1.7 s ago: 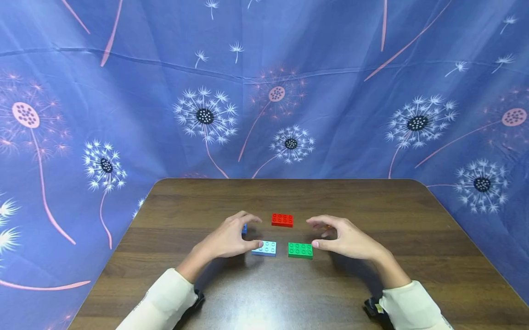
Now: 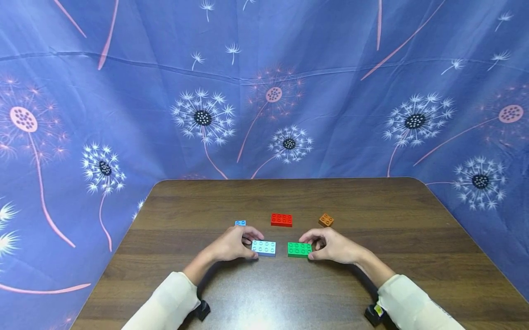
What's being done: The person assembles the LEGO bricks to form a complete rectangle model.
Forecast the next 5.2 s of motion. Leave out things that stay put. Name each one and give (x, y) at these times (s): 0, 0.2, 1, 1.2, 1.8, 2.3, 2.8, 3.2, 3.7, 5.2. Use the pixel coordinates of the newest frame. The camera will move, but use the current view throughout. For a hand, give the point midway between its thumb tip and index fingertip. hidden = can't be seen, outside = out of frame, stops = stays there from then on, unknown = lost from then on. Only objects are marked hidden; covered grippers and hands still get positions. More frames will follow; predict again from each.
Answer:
pale blue long LEGO brick: (264, 247) (264, 248) (265, 247) (267, 249) (267, 261) (271, 266) stops
green long LEGO brick: (299, 249) (299, 249) (298, 246) (298, 249) (294, 260) (297, 266) stops
left hand: (265, 252) (264, 252) (266, 251) (267, 253) (268, 264) (272, 269) stops
right hand: (310, 253) (309, 253) (309, 250) (309, 252) (304, 264) (306, 270) (305, 269) (304, 269) (303, 268) (293, 220)

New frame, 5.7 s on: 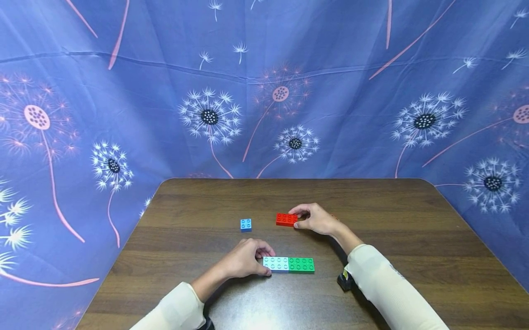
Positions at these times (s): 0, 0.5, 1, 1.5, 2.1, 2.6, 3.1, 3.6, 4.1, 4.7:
red long LEGO brick: (287, 219) (289, 221) (295, 230) (293, 245) (291, 259) stops
right hand: (297, 222) (299, 223) (306, 233) (305, 249) (302, 262) (300, 266) stops

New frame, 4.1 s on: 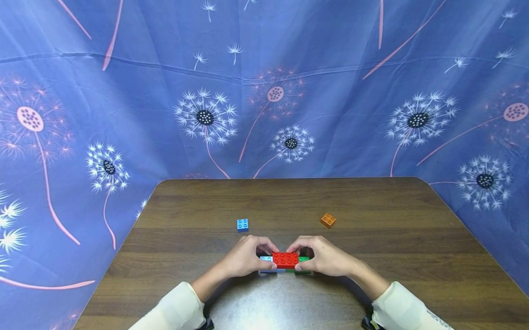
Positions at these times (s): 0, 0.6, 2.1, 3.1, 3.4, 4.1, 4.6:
right hand: (295, 264) (296, 265) (301, 255) (337, 219) (338, 219) (333, 222) (333, 222)

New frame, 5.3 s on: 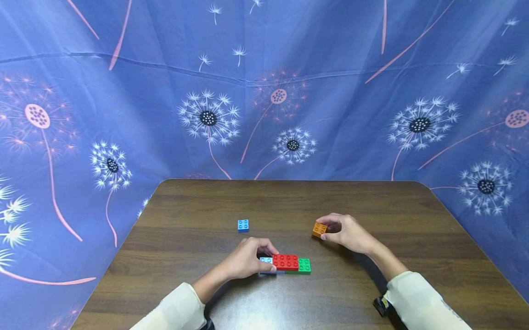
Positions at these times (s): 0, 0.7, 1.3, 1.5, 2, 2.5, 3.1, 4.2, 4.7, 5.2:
orange square LEGO brick: (319, 230) (309, 246) (305, 261) stops
left hand: (282, 267) (282, 266) (282, 266) (282, 266) (282, 266) (282, 266) (282, 267) (267, 239) (250, 225) (245, 224)
right hand: (325, 232) (314, 250) (308, 264) stops

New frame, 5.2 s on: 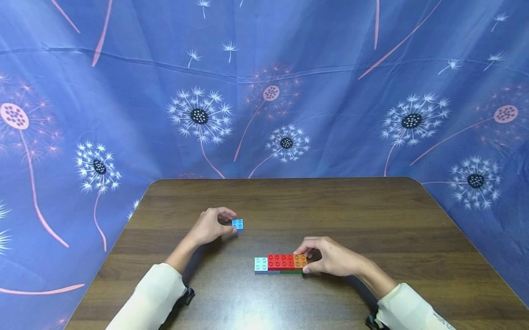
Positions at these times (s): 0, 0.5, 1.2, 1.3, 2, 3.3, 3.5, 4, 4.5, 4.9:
blue square LEGO brick: (237, 225) (237, 226) (238, 226) (238, 226) (240, 226) (258, 253) (260, 258) (260, 261) stops
left hand: (239, 224) (241, 225) (243, 228) (242, 229) (245, 228) (264, 257) (265, 261) (265, 266) stops

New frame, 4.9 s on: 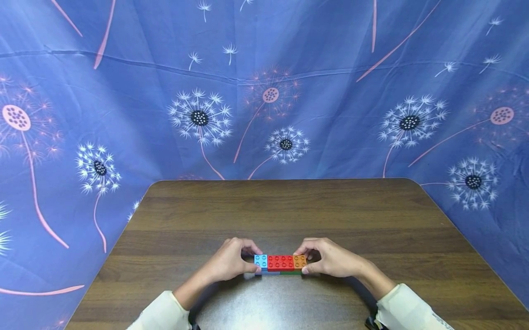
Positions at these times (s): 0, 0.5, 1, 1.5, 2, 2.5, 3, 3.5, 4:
pale blue long LEGO brick: (269, 274) (269, 274) (270, 275) (270, 274) (267, 258) (268, 243) (272, 232) (271, 228) hidden
green long LEGO brick: (293, 273) (293, 273) (292, 273) (292, 273) (292, 259) (292, 244) (293, 231) (292, 227) hidden
red long LEGO brick: (280, 263) (280, 263) (281, 263) (280, 263) (280, 248) (281, 234) (281, 223) (280, 219) hidden
orange square LEGO brick: (299, 262) (299, 262) (300, 263) (299, 262) (299, 248) (298, 233) (297, 222) (294, 218) hidden
blue square LEGO brick: (261, 262) (261, 263) (261, 263) (260, 263) (261, 247) (262, 233) (265, 224) (266, 220) hidden
left hand: (266, 266) (266, 268) (266, 268) (266, 268) (266, 250) (268, 237) (269, 227) (268, 222) unknown
right hand: (303, 268) (303, 268) (304, 269) (303, 267) (303, 251) (302, 235) (301, 222) (300, 217) unknown

